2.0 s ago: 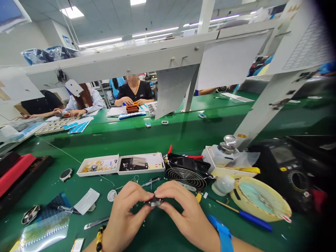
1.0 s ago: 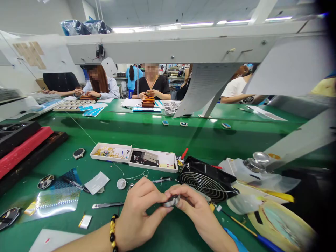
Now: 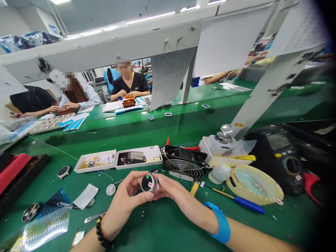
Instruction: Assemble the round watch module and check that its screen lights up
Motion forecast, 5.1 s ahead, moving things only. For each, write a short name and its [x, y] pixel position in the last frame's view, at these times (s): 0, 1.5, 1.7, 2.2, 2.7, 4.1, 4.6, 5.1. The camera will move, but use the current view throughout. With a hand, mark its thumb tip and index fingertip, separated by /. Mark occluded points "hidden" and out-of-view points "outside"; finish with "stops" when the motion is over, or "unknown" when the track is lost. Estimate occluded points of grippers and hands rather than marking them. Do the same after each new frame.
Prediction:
round smartwatch module: [149, 184] [157, 205] [157, 211] [157, 213] [156, 225] [154, 197] [158, 210] [159, 219]
left hand: [152, 195]/[147, 176] [150, 212]/[158, 197] [151, 219]/[159, 200] [150, 207]/[162, 190] [147, 220]/[157, 216] [154, 203]/[146, 177] [159, 226]/[156, 206] [158, 233]/[155, 219]
right hand: [158, 176]/[146, 178] [159, 205]/[156, 204] [163, 206]/[158, 209] [161, 208]/[158, 210] [153, 244]/[153, 210] [157, 201]/[159, 205] [161, 214]/[160, 210] [161, 220]/[159, 215]

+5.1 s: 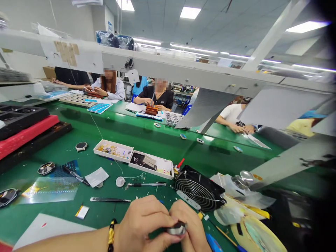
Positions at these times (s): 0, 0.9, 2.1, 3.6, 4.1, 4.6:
round smartwatch module: [177, 228] [170, 210] [168, 215] [173, 202] [168, 200] [169, 200]
left hand: [178, 240]/[179, 226] [169, 212]/[169, 177] [171, 225]/[181, 210] [172, 206]/[166, 188] [166, 205]/[163, 187] [167, 204]/[166, 185]
right hand: [179, 230]/[171, 225] [174, 214]/[171, 224] [173, 211]/[170, 223] [188, 209]/[179, 218] [182, 204]/[175, 216] [182, 204]/[172, 215]

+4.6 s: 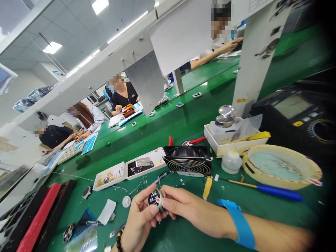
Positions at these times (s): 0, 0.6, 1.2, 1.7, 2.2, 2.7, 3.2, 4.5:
round smartwatch module: [155, 200] [161, 210] [162, 209] [158, 205] [154, 205] stops
left hand: [154, 206]/[153, 184] [167, 222]/[161, 195] [166, 225]/[164, 194] [161, 222]/[161, 188] [159, 219]/[156, 188] [158, 219]/[155, 188] [157, 219]/[154, 187] [158, 219]/[157, 187]
right hand: [159, 199]/[166, 211] [159, 192]/[171, 212] [163, 192]/[169, 206] [160, 192]/[164, 208] [158, 202]/[164, 214] stops

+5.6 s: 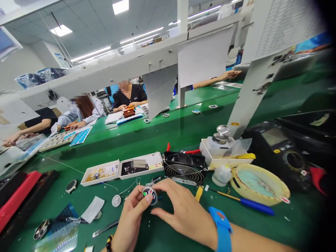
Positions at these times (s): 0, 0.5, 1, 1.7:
left hand: [151, 194]/[151, 195] [155, 199]/[148, 206] [153, 198]/[147, 204] [154, 199]/[149, 198]
right hand: [155, 212]/[153, 191] [155, 205]/[154, 194] [154, 205]/[153, 193] [158, 202]/[152, 191]

